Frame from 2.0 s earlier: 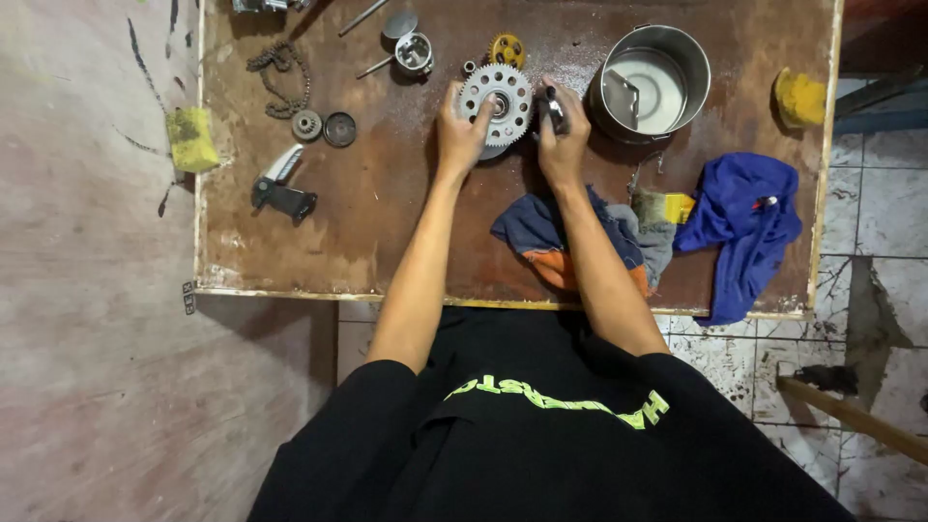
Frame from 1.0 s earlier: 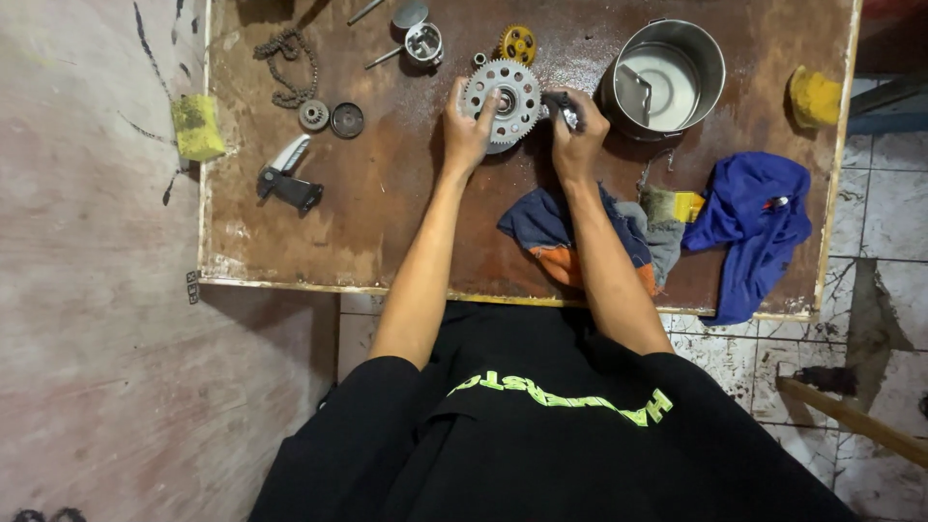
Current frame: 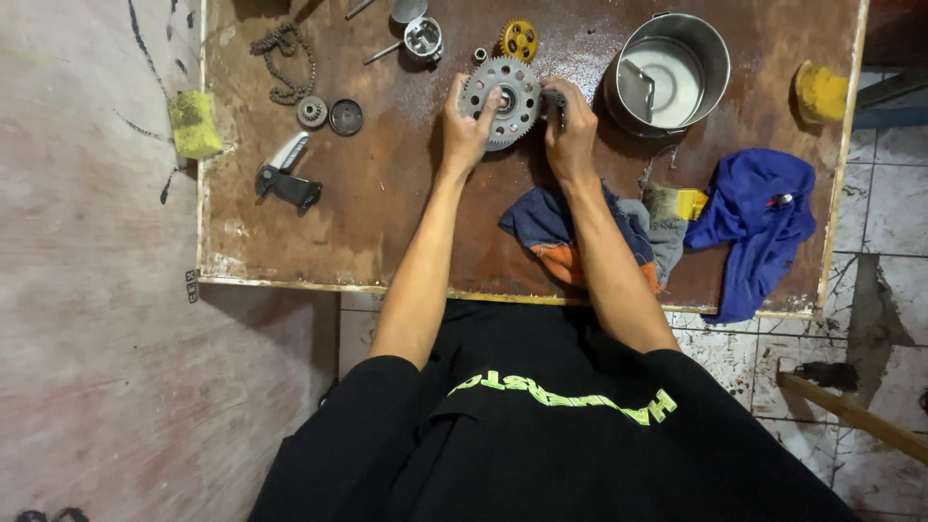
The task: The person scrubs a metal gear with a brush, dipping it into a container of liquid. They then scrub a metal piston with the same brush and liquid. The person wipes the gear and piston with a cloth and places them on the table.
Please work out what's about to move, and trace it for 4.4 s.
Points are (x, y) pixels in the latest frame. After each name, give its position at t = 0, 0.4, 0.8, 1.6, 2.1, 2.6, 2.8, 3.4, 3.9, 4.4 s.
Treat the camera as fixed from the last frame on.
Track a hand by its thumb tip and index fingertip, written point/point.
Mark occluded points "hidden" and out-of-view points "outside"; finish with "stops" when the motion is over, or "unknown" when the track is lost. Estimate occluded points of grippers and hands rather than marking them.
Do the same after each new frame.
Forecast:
small dark scrubbing brush: (555, 106) (555, 106) (555, 104) (559, 112) (560, 115) (559, 113) (558, 111) (564, 103) (562, 99) (572, 89)
right hand: (549, 100)/(548, 85) (552, 102)/(549, 82) (553, 97)/(554, 79) (558, 101)/(553, 88) (552, 107)/(554, 88) (554, 107)/(554, 88) (554, 104)/(553, 86) (553, 103)/(563, 77) (553, 99)/(570, 98) (569, 92)/(566, 99)

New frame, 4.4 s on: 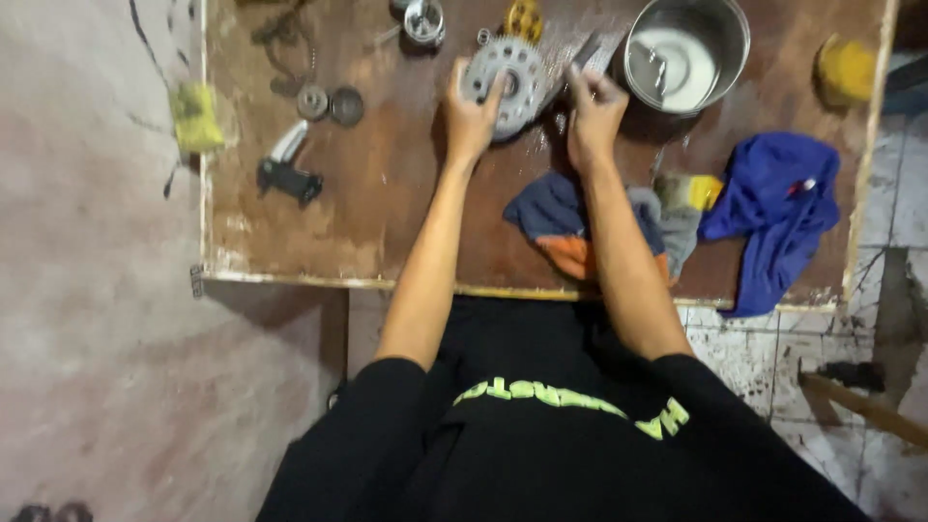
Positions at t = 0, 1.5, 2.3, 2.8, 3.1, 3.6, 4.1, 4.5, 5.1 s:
large silver gear with holes: (506, 83) (497, 87) (498, 89) (496, 87) (497, 87) (505, 90) (502, 92) (509, 81) (512, 64)
small dark scrubbing brush: (573, 70) (561, 92) (558, 97) (553, 103) (553, 100) (560, 99) (558, 106) (563, 91) (569, 72)
left hand: (503, 74)/(491, 67) (494, 77)/(482, 75) (496, 78)/(483, 78) (496, 79)/(484, 78) (496, 76)/(482, 74) (502, 78)/(486, 74) (501, 82)/(486, 77) (508, 68)/(492, 67) (510, 53)/(490, 41)
right hand: (570, 73)/(566, 80) (552, 94)/(548, 79) (553, 96)/(546, 85) (551, 89)/(543, 78) (552, 93)/(551, 75) (556, 95)/(556, 78) (551, 98)/(553, 89) (555, 86)/(559, 71) (562, 66)/(564, 51)

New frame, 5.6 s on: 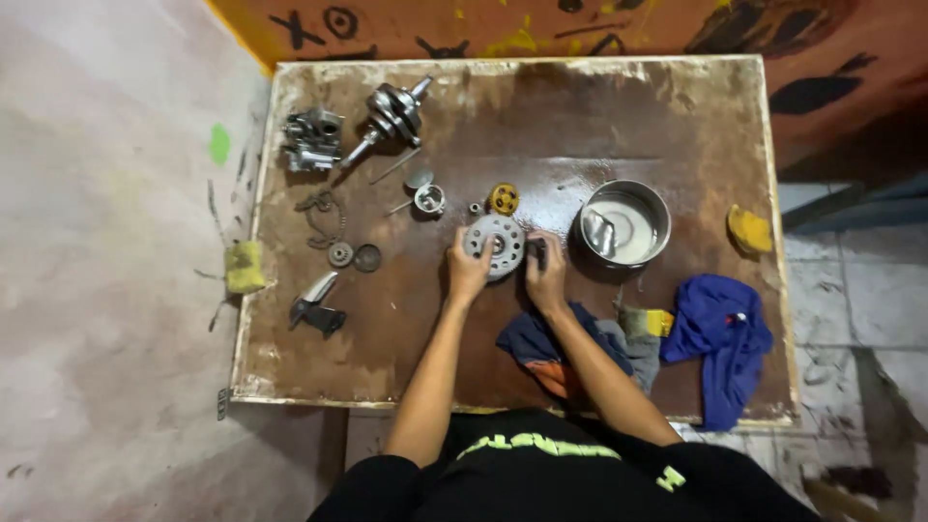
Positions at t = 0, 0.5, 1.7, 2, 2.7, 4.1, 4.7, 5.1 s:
large silver gear with holes: (494, 244) (495, 262) stops
small dark scrubbing brush: (538, 252) (539, 275) stops
left hand: (493, 238)/(478, 229) (492, 252)/(482, 243) (492, 255)/(481, 250) stops
right hand: (533, 249)/(532, 239) (535, 269)/(534, 256) stops

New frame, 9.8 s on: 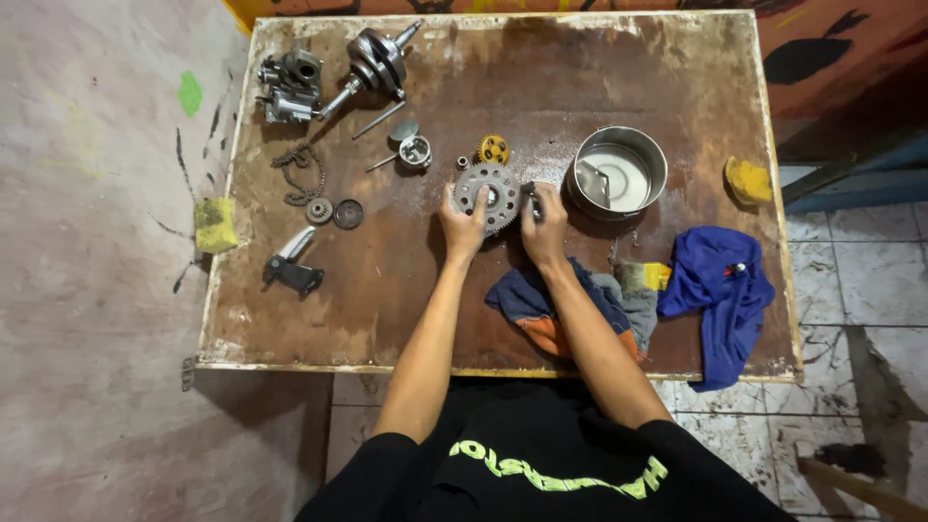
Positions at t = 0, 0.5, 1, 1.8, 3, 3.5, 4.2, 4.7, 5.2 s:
large silver gear with holes: (487, 196) (485, 193) (486, 191) (484, 189) (481, 192) (485, 193) (490, 202) (497, 205) (501, 210)
small dark scrubbing brush: (532, 202) (531, 203) (534, 200) (530, 205) (539, 196) (525, 209) (521, 219) (532, 221) (530, 214)
right hand: (527, 196)/(527, 183) (528, 195)/(525, 179) (529, 195)/(529, 180) (521, 200)/(522, 190) (533, 193)/(539, 182) (519, 208)/(517, 191) (529, 230)/(515, 199) (535, 229)/(523, 200) (537, 222)/(526, 183)

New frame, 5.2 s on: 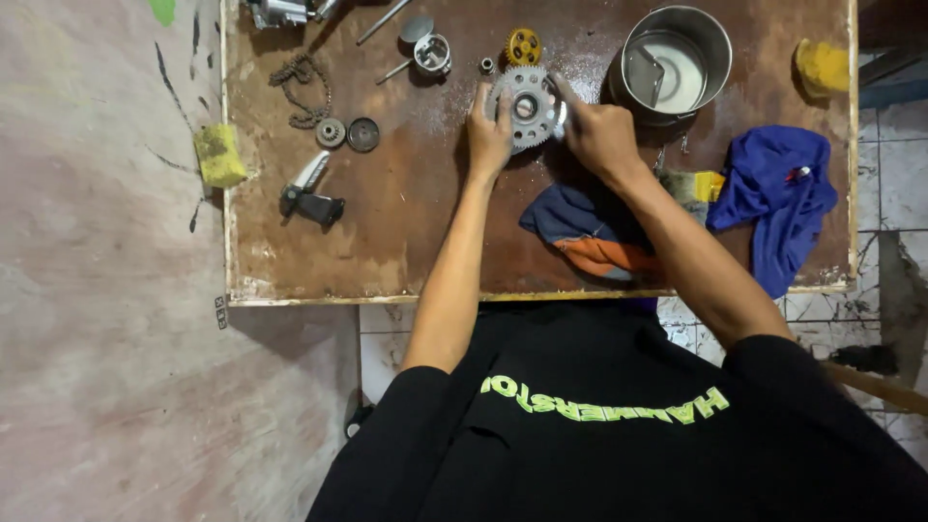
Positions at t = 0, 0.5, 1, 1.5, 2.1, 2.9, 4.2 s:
large silver gear with holes: (523, 107) (524, 106) (527, 104) (503, 79) (511, 100) (506, 112) (502, 108)
small dark scrubbing brush: (560, 110) (552, 93) (632, 72) (612, 69) (588, 65) (523, 81) (495, 128)
left hand: (508, 88)/(504, 82) (500, 90)/(505, 89) (502, 94)/(507, 91) (461, 86)/(494, 64) (469, 88)/(508, 55) (491, 98)/(519, 86) (488, 95)/(520, 80)
right hand: (566, 120)/(555, 71) (553, 102)/(545, 55) (614, 73)/(613, 44) (664, 71)/(664, 64) (584, 72)/(592, 57) (548, 100)/(541, 83) (478, 160)/(499, 96)

